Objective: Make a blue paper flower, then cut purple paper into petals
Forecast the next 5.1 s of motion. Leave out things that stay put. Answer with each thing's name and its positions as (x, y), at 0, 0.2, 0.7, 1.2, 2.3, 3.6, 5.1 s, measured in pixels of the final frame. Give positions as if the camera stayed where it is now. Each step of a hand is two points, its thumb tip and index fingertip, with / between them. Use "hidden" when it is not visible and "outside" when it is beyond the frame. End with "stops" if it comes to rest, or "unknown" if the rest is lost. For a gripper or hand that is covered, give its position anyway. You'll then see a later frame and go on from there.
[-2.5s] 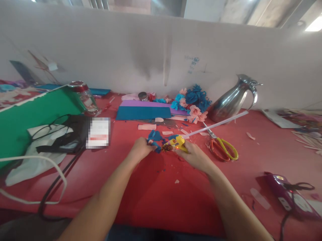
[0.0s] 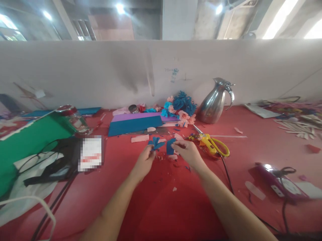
blue paper flower: (156, 143) (154, 141) (156, 144) (157, 145) (157, 145) (160, 147) (162, 150)
left hand: (157, 152)/(159, 150) (157, 149)/(159, 150) (166, 151)/(166, 153) (167, 153)/(168, 154) (166, 152)/(168, 154) (162, 154)/(166, 156) (161, 155)/(166, 159)
right hand: (172, 145)/(171, 148) (173, 142)/(172, 145) (170, 142)/(170, 143) (170, 142)/(170, 144) (169, 150)/(168, 146) (163, 153)/(162, 154) (161, 154)/(161, 156)

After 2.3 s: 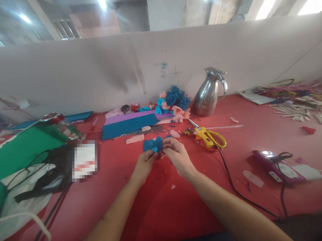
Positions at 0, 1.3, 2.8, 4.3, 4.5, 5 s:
blue paper flower: (151, 145) (155, 147) (157, 149) (158, 152) (152, 147) (156, 146)
right hand: (163, 149)/(161, 146) (157, 153)/(156, 154) (155, 154)/(155, 156) (166, 148)/(159, 144) (164, 150)/(159, 144) (157, 153)/(156, 154)

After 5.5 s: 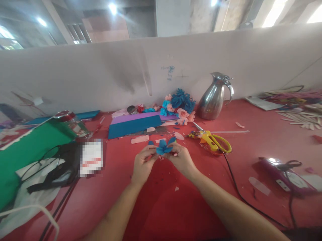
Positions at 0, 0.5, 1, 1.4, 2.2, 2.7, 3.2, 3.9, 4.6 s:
blue paper flower: (163, 148) (163, 153) (155, 148) (155, 150) (146, 144) (136, 138) (150, 146) stops
blue paper petal: (151, 143) (151, 143) (151, 143) (151, 143) (151, 143) (151, 143) (156, 144) (162, 145) (162, 150)
left hand: (160, 153)/(163, 153) (162, 157)/(163, 154) (159, 154)/(158, 154) (162, 157)/(161, 155) (152, 148)/(151, 148) (143, 143)/(142, 146) (151, 150)/(151, 150) (165, 149)/(161, 146) (165, 152)/(158, 151)
right hand: (162, 153)/(161, 156) (161, 158)/(161, 160) (160, 157)/(160, 157) (159, 157)/(161, 160) (165, 153)/(162, 153) (185, 136)/(182, 136) (168, 153)/(163, 153) (164, 151)/(168, 153) (166, 152)/(167, 153)

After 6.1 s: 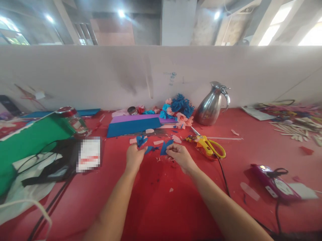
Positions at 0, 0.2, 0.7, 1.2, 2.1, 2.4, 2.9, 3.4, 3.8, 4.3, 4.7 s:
yellow hot glue gun: (203, 142) (203, 142) (203, 142) (203, 142) (204, 130) (184, 138) (165, 153) (166, 152) (168, 151) (190, 138) (199, 142)
blue paper flower: (141, 141) (147, 143) (151, 143) (150, 143) (147, 148) (147, 148) (148, 149) (149, 150) (149, 150) (149, 147) (160, 148)
blue paper petal: (164, 149) (162, 149) (162, 151) (162, 155) (150, 160) (150, 159) (150, 158) (150, 159) (151, 159) (153, 156) (166, 145)
left hand: (151, 146)/(148, 143) (160, 148)/(158, 146) (163, 151)/(160, 146) (162, 149)/(158, 149) (150, 156)/(149, 152) (150, 155)/(149, 152) (150, 156)/(150, 152) (150, 158)/(150, 152) (151, 158)/(150, 153) (152, 154)/(152, 150) (162, 156)/(163, 152)
right hand: (166, 152)/(167, 151) (165, 152)/(166, 151) (164, 152)/(165, 151) (171, 145)/(172, 150) (196, 137)/(196, 135) (182, 143)/(184, 146) (166, 159)/(170, 160) (165, 158)/(171, 161) (167, 156)/(174, 160) (185, 141)/(189, 149) (175, 148)/(173, 147)

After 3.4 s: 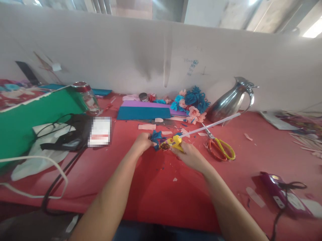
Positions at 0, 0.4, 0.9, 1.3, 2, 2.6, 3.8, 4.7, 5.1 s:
yellow hot glue gun: (176, 142) (177, 141) (200, 133) (209, 138) stops
blue paper flower: (156, 137) (156, 137) (157, 134) (168, 137) (169, 128) (172, 132) stops
blue paper petal: (156, 147) (157, 147) (160, 144) (175, 135) (182, 134) (182, 133) (182, 133) hidden hidden
left hand: (156, 146)/(157, 140) (157, 145)/(156, 141) (159, 142)/(159, 138) (170, 146)/(171, 141) (168, 135)/(169, 138) (175, 138)/(173, 142) (174, 139)/(174, 141) (173, 138)/(173, 139) (175, 139)/(174, 143)
right hand: (173, 148)/(178, 152) (174, 146)/(180, 151) (194, 135)/(196, 143) (185, 140)/(181, 139) (186, 132)/(182, 135) (185, 131)/(184, 135) (177, 138)/(177, 136) (179, 141)/(175, 135) (175, 140)/(173, 138)

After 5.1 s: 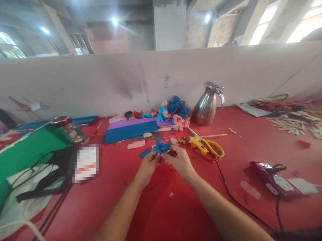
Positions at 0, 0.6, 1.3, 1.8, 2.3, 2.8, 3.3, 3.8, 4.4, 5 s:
left hand: (163, 153)/(164, 157) (163, 154)/(166, 155) (159, 151)/(159, 155) (162, 151)/(163, 156) (164, 152)/(166, 155) (163, 154)/(166, 155) (162, 152)/(163, 153) (163, 153)/(164, 151) (158, 151)/(159, 149) (157, 149)/(159, 151)
right hand: (163, 154)/(161, 152) (162, 156)/(160, 155) (172, 144)/(170, 148) (162, 152)/(163, 152) (163, 152)/(162, 152) (163, 152)/(163, 152) (162, 152)/(161, 154) (164, 154)/(161, 156) (168, 148)/(164, 151) (167, 147)/(167, 150)

